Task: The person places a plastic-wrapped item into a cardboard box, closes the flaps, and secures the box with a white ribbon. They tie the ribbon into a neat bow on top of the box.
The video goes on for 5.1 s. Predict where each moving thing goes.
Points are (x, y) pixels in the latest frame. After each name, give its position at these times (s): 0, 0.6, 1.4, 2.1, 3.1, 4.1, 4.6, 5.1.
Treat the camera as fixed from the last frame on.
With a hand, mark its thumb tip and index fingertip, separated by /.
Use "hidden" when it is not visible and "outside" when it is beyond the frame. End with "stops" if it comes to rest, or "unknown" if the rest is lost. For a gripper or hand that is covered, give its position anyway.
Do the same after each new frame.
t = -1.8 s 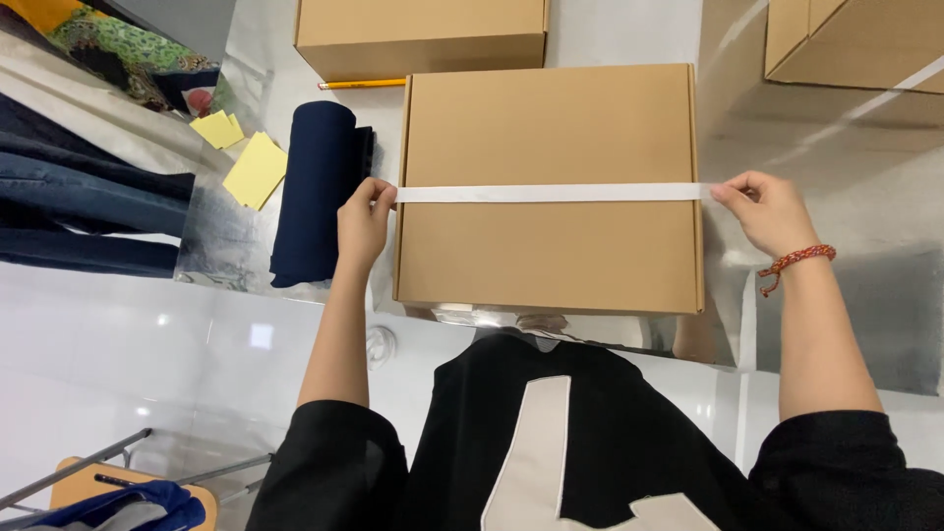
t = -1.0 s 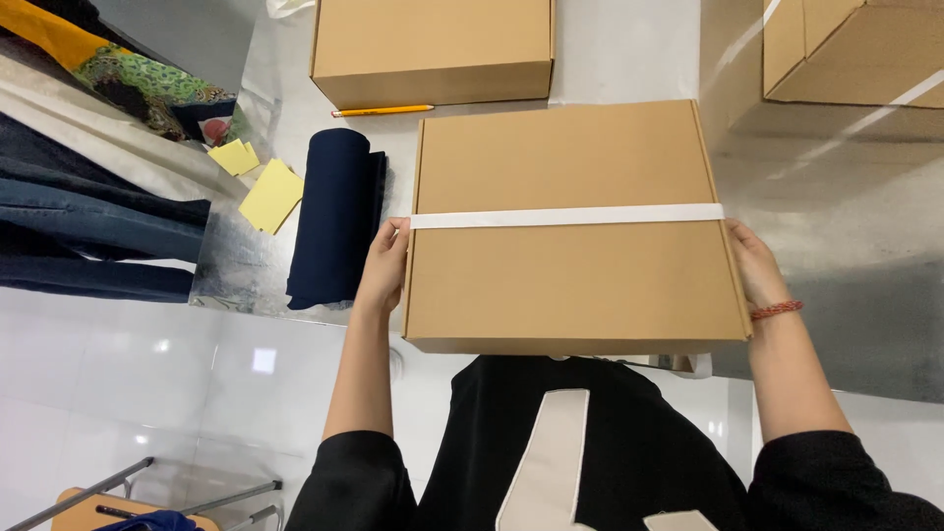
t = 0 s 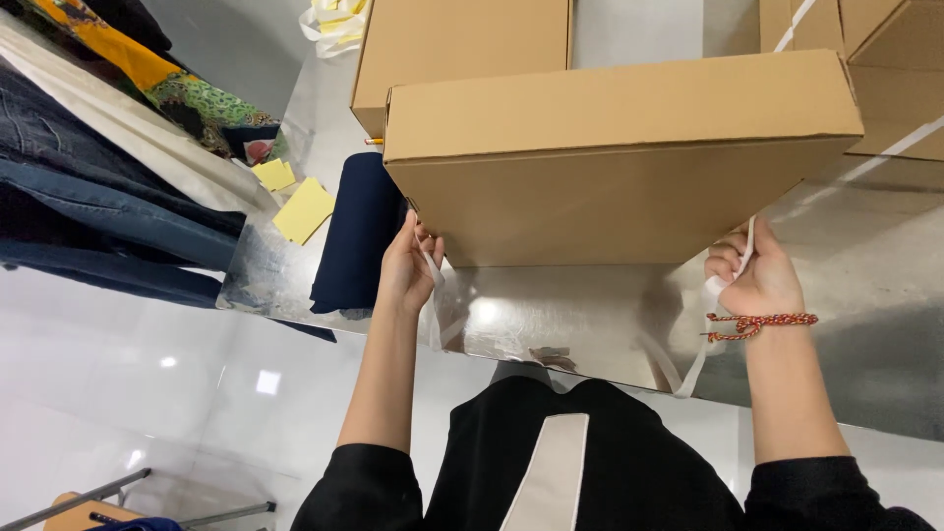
white ribbon: (737, 265) (565, 269) (591, 256) (577, 266) (587, 246) (592, 248) (593, 240) (584, 227)
left hand: (410, 212)/(418, 226) (547, 266)/(546, 263) (588, 258)/(582, 263) (557, 282)/(551, 279) outside (613, 189)/(597, 198) (617, 97)/(576, 107) (618, 82)/(585, 100)
right hand: (756, 211)/(754, 233) (584, 253)/(578, 273) (607, 254)/(605, 269) (602, 269)/(601, 272) (593, 258)/(612, 276) (595, 257)/(600, 268) (598, 254)/(591, 265) (568, 251)/(557, 264)

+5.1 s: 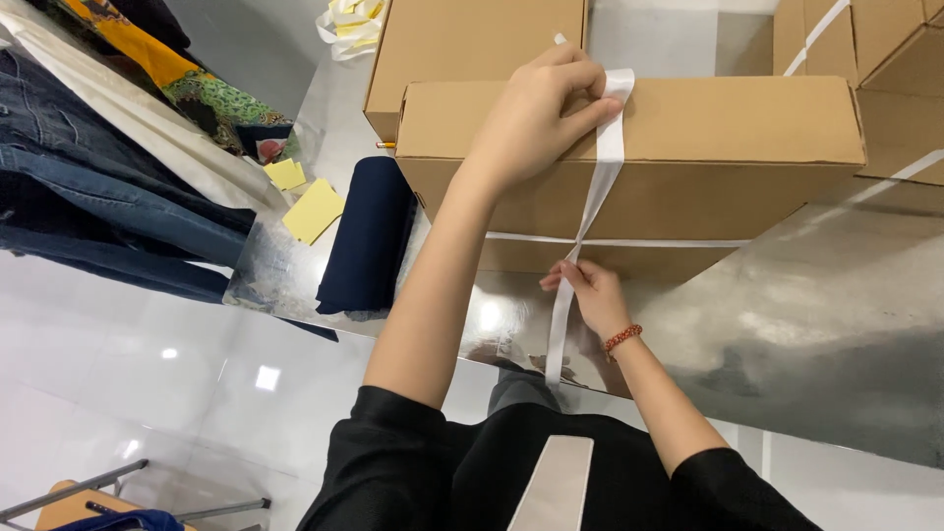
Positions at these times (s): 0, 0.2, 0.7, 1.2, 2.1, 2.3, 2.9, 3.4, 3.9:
brown cardboard box: (622, 177) (622, 177) (622, 177) (617, 217) (596, 332) (590, 323) (599, 261) (603, 230) (611, 244)
white ribbon: (578, 240) (575, 239) (572, 249) (569, 270) (624, 193) (603, 194) (599, 218) (613, 230) (609, 232)
left hand: (613, 102)/(581, 118) (607, 107)/(584, 114) (625, 145)/(616, 72) (606, 243)/(612, 139) (522, 379)/(585, 239) (536, 353)/(585, 253) (559, 323)/(603, 292) (582, 327)/(597, 317) (591, 280)/(583, 245)
right hand: (564, 263)/(552, 275) (560, 261)/(549, 273) (551, 272)/(541, 280) (551, 288)/(541, 294) (659, 112)/(653, 115) (675, 51)/(641, 47) (690, 119)/(655, 119) (608, 335)/(587, 337) (597, 378)/(569, 370)

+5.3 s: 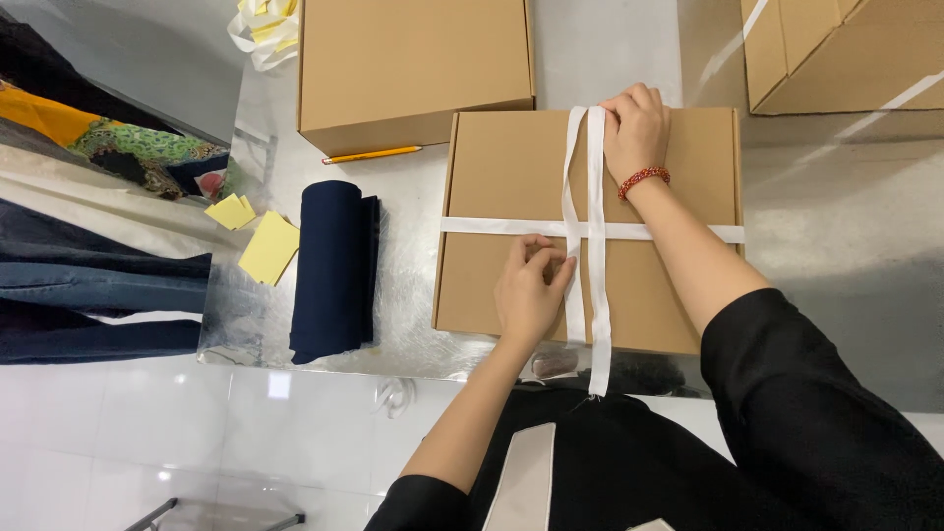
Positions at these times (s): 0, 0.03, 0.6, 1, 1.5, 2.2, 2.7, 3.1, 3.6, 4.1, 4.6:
white ribbon: (586, 229) (585, 230) (594, 246) (597, 256) (595, 264) (600, 253) (587, 253) (595, 245) stops
left hand: (570, 261)/(564, 266) (571, 262)/(564, 267) (588, 283)/(578, 282) (589, 287)/(580, 291) (585, 290)/(577, 289) (587, 278)/(580, 275) (576, 268)/(574, 258) stops
right hand: (612, 110)/(601, 114) (612, 111)/(602, 116) (618, 122)/(614, 123) (635, 126)/(624, 124) (615, 216)/(620, 185) (611, 374)/(610, 373) (575, 204)/(576, 201) (591, 93)/(580, 108) (593, 80)/(585, 76) (631, 230)/(633, 229) (599, 304)/(617, 294)

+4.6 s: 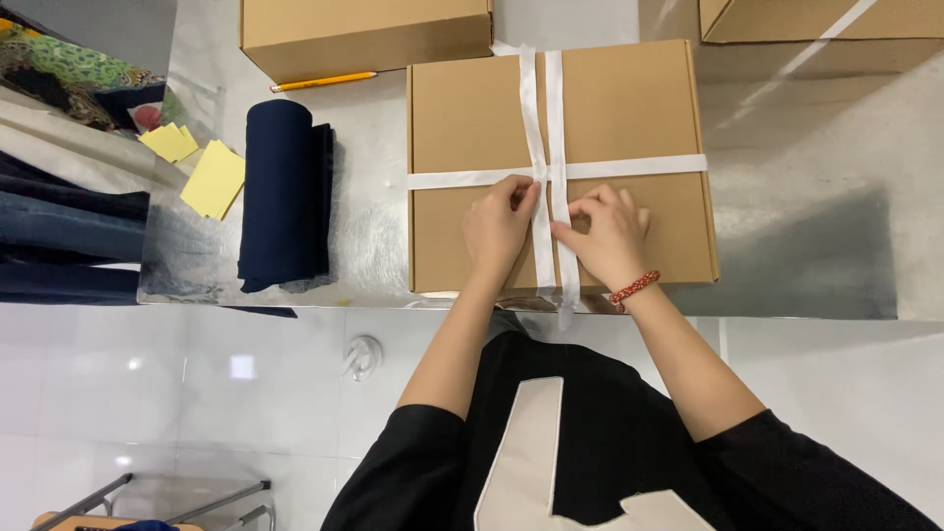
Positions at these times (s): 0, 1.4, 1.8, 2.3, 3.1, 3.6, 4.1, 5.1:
white ribbon: (550, 173) (526, 174) (527, 175) (529, 174) (534, 175) (539, 176) stops
left hand: (534, 188)/(532, 188) (512, 182)/(509, 166) (514, 182)/(510, 167) (515, 182)/(512, 167) (517, 182)/(515, 170) (515, 181)/(513, 170) (515, 181)/(513, 171) (511, 225)/(507, 217)
right hand: (552, 229)/(570, 220) (564, 33)/(569, 40) (566, 39)/(569, 47) (558, 42)/(564, 52) (553, 226)/(554, 190) (567, 299)/(569, 299) (567, 343)/(568, 345) (533, 110)/(526, 113)

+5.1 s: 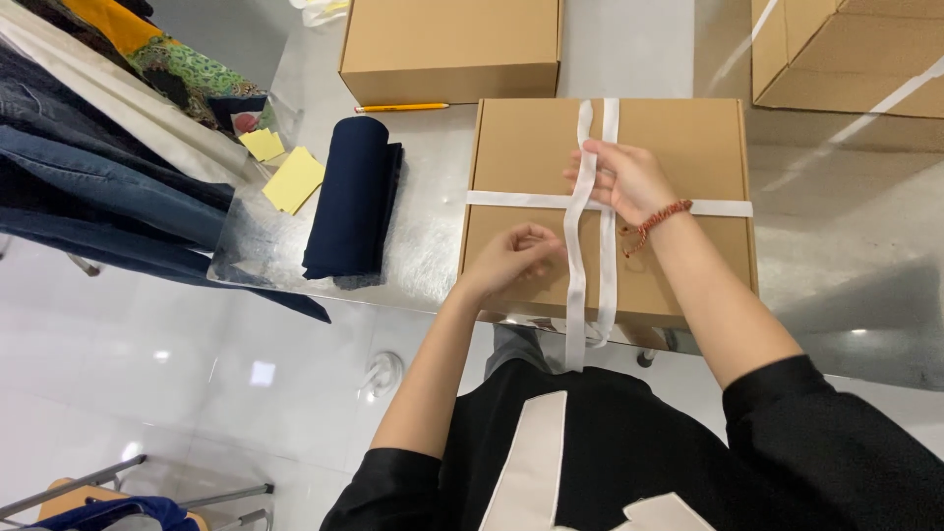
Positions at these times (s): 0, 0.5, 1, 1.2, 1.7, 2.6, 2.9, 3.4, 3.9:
left hand: (557, 246)/(553, 240) (545, 219)/(550, 218) (572, 246)/(572, 232) (573, 238)/(575, 224) (572, 227)/(574, 219) (580, 256)/(584, 242) (575, 245)/(578, 239) (564, 203)/(569, 181) (603, 148)/(595, 144)
right hand: (590, 145)/(582, 148) (607, 271)/(582, 269) (605, 261)/(581, 255) (604, 253)/(581, 247) (601, 247)/(579, 241) (611, 247)/(590, 241) (599, 248)/(581, 244) (587, 244)/(583, 241) (587, 220)/(605, 198)

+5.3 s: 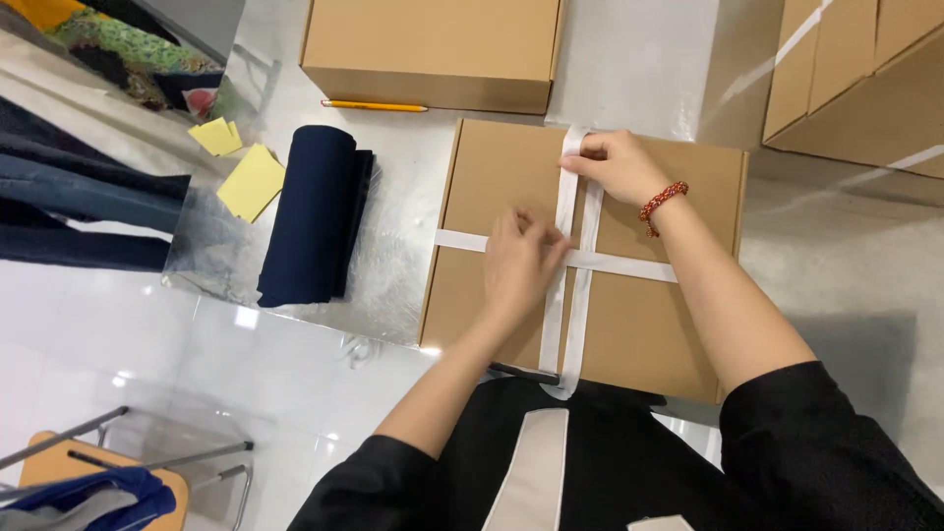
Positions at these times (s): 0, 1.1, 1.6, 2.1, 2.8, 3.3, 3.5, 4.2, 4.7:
white ribbon: (575, 258) (583, 255) (580, 252) (580, 257) (574, 271) (577, 263) (573, 266) (564, 272) (524, 308)
left hand: (570, 239)/(551, 238) (597, 276)/(587, 279) (596, 284)/(586, 287) (573, 279)/(567, 277) (544, 272)/(570, 264) (542, 270)/(571, 262) (542, 273)/(569, 266) (543, 275)/(550, 257) (495, 309)/(484, 309)
right hand: (569, 165)/(570, 161) (576, 150)/(579, 156) (580, 140)/(581, 145) (664, 144)/(650, 159) (721, 329)/(706, 329) (674, 333)/(685, 333) (606, 301)/(623, 294) (601, 338)/(599, 335) (580, 377)/(576, 382)

